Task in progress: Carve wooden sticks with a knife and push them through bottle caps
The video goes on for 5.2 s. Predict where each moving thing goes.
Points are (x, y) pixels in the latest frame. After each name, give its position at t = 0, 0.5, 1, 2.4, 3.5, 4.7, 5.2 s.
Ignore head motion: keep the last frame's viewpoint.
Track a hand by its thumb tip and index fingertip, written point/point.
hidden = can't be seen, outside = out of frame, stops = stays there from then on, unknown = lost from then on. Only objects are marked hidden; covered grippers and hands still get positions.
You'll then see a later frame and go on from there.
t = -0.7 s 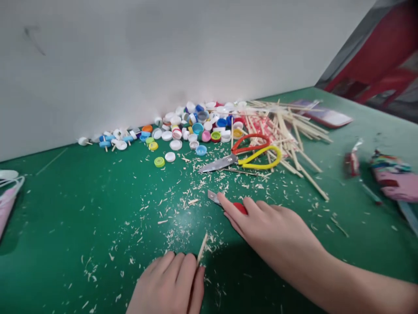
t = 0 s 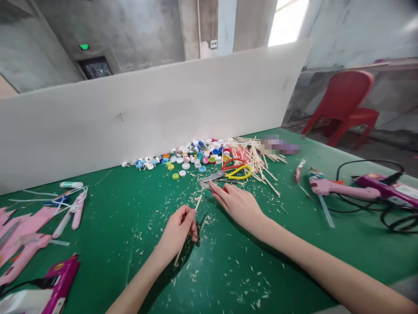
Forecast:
red utility knife: (214, 188) (200, 202) (212, 192) (197, 224) (197, 226) (195, 229) (194, 229)
wooden stick: (188, 230) (181, 232) (176, 229) (177, 204) (175, 205) stops
left hand: (195, 206)/(192, 219) (193, 207)/(189, 208) (189, 221)/(187, 209) (183, 208)/(180, 213) (182, 210)/(174, 217) stops
right hand: (215, 194)/(211, 183) (203, 208)/(204, 204) (210, 198)/(208, 193) (204, 225)/(189, 218) (213, 219)/(187, 221) (204, 232)/(187, 225) (203, 233)/(186, 224)

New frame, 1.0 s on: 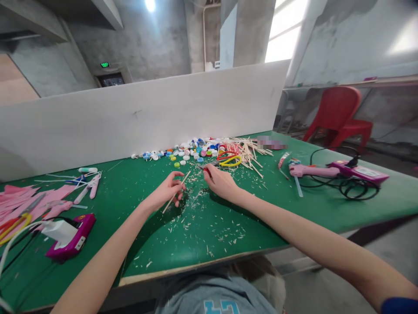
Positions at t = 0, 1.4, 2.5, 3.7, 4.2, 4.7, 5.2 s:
red utility knife: (206, 169) (194, 194) (193, 196) stops
wooden stick: (176, 192) (178, 177) stops
left hand: (187, 185)/(186, 179) (183, 179)/(180, 185) (182, 181)/(175, 187) stops
right hand: (205, 172)/(204, 171) (199, 194)/(187, 190) (207, 192)/(186, 192) (198, 198)/(186, 195) stops

